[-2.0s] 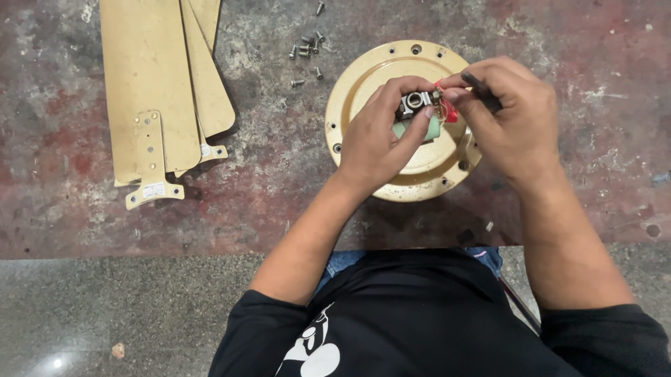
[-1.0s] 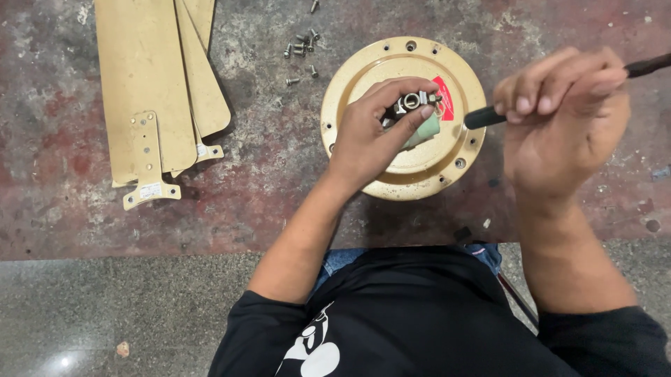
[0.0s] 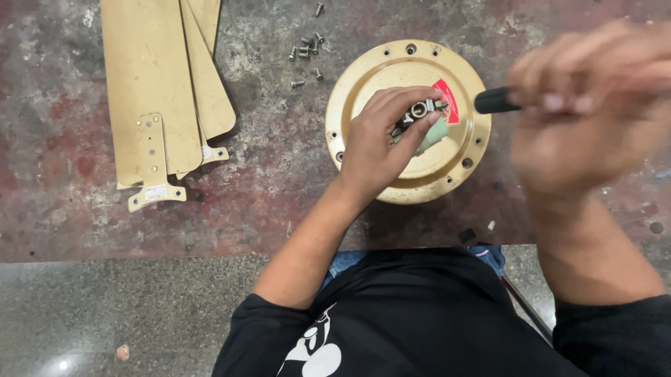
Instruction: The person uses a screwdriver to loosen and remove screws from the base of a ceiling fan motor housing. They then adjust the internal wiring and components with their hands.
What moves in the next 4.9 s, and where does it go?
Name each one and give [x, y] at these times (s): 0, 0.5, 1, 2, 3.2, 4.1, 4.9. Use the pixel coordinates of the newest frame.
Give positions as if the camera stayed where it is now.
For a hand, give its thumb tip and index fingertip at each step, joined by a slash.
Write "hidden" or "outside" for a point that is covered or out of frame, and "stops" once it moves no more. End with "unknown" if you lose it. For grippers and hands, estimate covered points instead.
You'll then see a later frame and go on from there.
screwdriver with dark green handle: [592, 88] [599, 95] [584, 107] [598, 110] [491, 112] [579, 99] [552, 115]
left hand: [435, 117]/[434, 93] [434, 114]/[434, 89] [435, 116]/[435, 93] [436, 116]/[433, 96] [431, 118]/[437, 84] [427, 117]/[428, 79] [429, 120]/[431, 84]
right hand: [662, 82]/[578, 99] [644, 93]/[568, 107] [635, 118]/[565, 119] [652, 119]/[576, 122] [454, 106]/[460, 95] [643, 111]/[541, 131] [633, 93]/[559, 133]

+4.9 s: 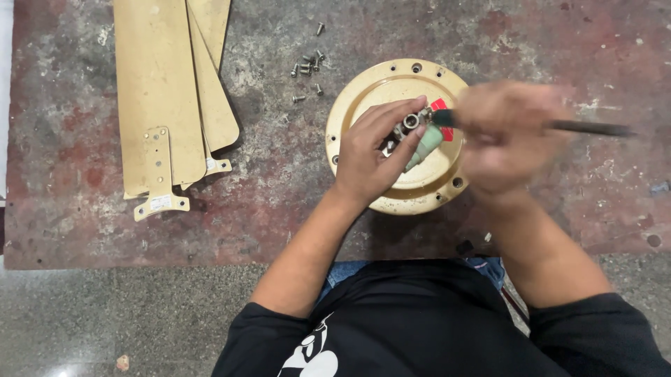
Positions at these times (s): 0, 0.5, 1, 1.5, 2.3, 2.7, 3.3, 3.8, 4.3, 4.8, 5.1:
screwdriver with dark green handle: [529, 124] [555, 118] [606, 127] [541, 125] [532, 120] [509, 85] [470, 135] [458, 148] [451, 152] [578, 116] [575, 99]
round cream ceiling fan motor housing: [405, 136] [405, 137] [404, 137] [406, 137] [405, 135] [407, 141] [411, 135] [416, 136] [412, 136] [416, 133] [419, 135]
left hand: [420, 131]/[421, 98] [420, 131]/[421, 98] [419, 129]/[420, 100] [420, 130]/[420, 100] [422, 131]/[422, 100] [413, 135]/[419, 99] [413, 141]/[421, 105] [419, 160]/[423, 111] [414, 147]/[422, 113] [423, 150]/[419, 105] [451, 156]/[434, 92]
right hand: [598, 102]/[538, 141] [604, 93]/[540, 140] [670, 126]/[583, 160] [607, 108]/[537, 150] [577, 92]/[520, 134] [477, 79]/[469, 95] [444, 147]/[440, 129] [442, 148]/[441, 138] [438, 144]/[435, 138] [627, 98]/[564, 126] [638, 92]/[556, 119]

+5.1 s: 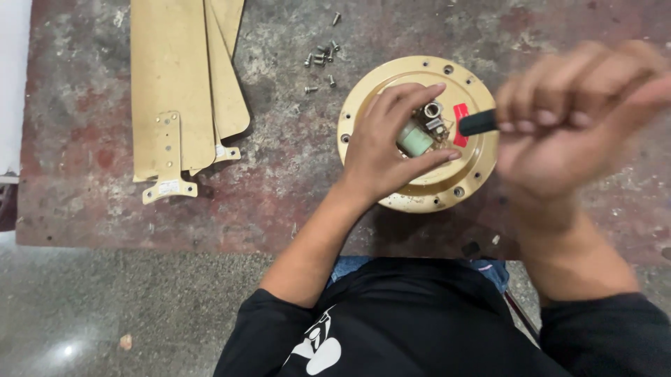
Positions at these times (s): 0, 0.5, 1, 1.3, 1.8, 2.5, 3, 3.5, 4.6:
screwdriver with dark green handle: [582, 105] [554, 117] [586, 118] [569, 107] [550, 129] [620, 129] [631, 129] [618, 118] [547, 121]
left hand: [451, 158]/[436, 90] [453, 156]/[444, 93] [445, 147]/[437, 94] [429, 138]/[436, 104] [432, 142]/[436, 111] [433, 139]/[438, 119] [435, 133]/[435, 113] [434, 133]/[436, 113] [434, 139]/[435, 118]
right hand: [648, 101]/[560, 124] [599, 120]/[521, 140] outside/[579, 130] [632, 110]/[542, 129] [590, 136]/[521, 150] outside/[605, 142] outside/[599, 146] outside/[593, 135] [592, 100]/[541, 140]

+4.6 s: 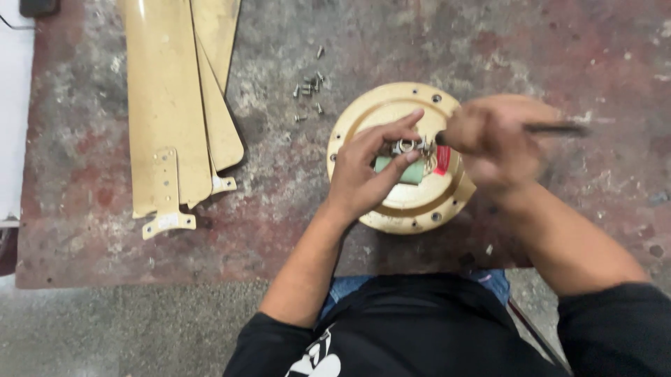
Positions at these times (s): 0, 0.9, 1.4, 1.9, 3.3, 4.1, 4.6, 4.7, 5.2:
screwdriver with dark green handle: [512, 133] [556, 115] [493, 91] [483, 118] stops
left hand: [417, 154]/[416, 136] [415, 160]/[416, 141] [410, 153]/[411, 135] [408, 156]/[413, 135] [403, 154]/[412, 127] [401, 153]/[399, 123] [403, 154]/[408, 124] [405, 157]/[410, 121] [415, 157]/[415, 129]
right hand: [549, 112]/[512, 150] [530, 98]/[512, 135] [473, 80]/[491, 80] [443, 137]/[434, 127] [442, 144]/[436, 131] [433, 144]/[434, 140] [439, 141]/[438, 128] [437, 142]/[436, 128] [424, 148]/[426, 133]

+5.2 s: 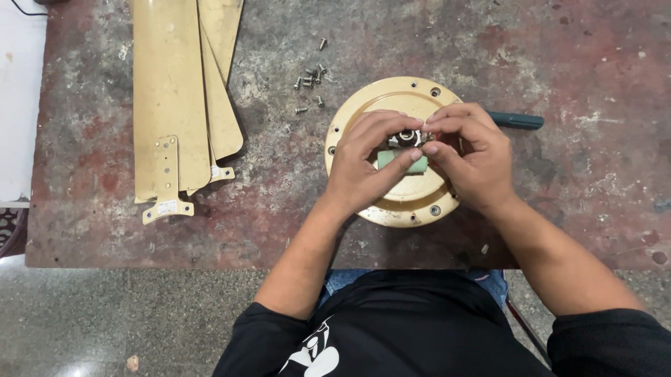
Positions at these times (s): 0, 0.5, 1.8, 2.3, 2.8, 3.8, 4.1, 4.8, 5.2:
right hand: [427, 144]/[430, 129] [423, 147]/[426, 129] [424, 147]/[427, 144] [424, 147]/[429, 142] [458, 147]/[437, 132] [437, 127]/[438, 122] [435, 134]/[434, 126] [442, 126]/[444, 133] [423, 144]/[429, 125]

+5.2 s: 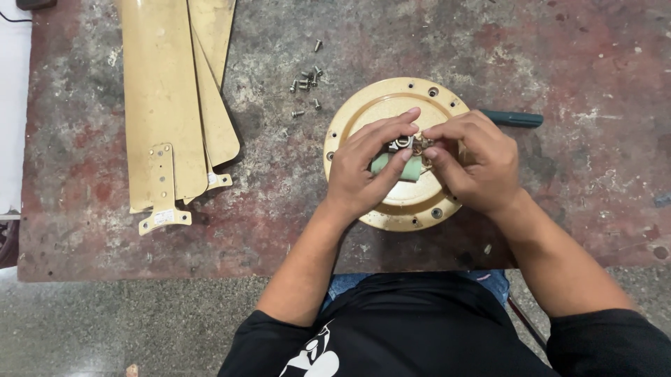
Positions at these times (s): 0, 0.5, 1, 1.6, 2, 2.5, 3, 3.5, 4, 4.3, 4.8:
round cream ceiling fan motor housing: [401, 154] [403, 153] [402, 153] [403, 149] [405, 148] [405, 140] stops
left hand: [410, 152]/[413, 126] [410, 151]/[414, 126] [411, 150]/[414, 125] [408, 148]/[413, 120] [407, 143]/[415, 111] [404, 134]/[403, 110] [393, 126]/[392, 105] [386, 134]/[390, 114] [393, 132]/[396, 115] [394, 133]/[394, 114] [398, 134]/[399, 113]
right hand: [423, 148]/[429, 130] [416, 156]/[429, 131] [415, 159]/[430, 132] [416, 146]/[425, 130] [422, 141]/[430, 124] [426, 132]/[437, 117] [433, 129]/[445, 120] [433, 130]/[443, 118] [432, 131]/[444, 120] [433, 130]/[443, 116] [433, 133]/[436, 119]

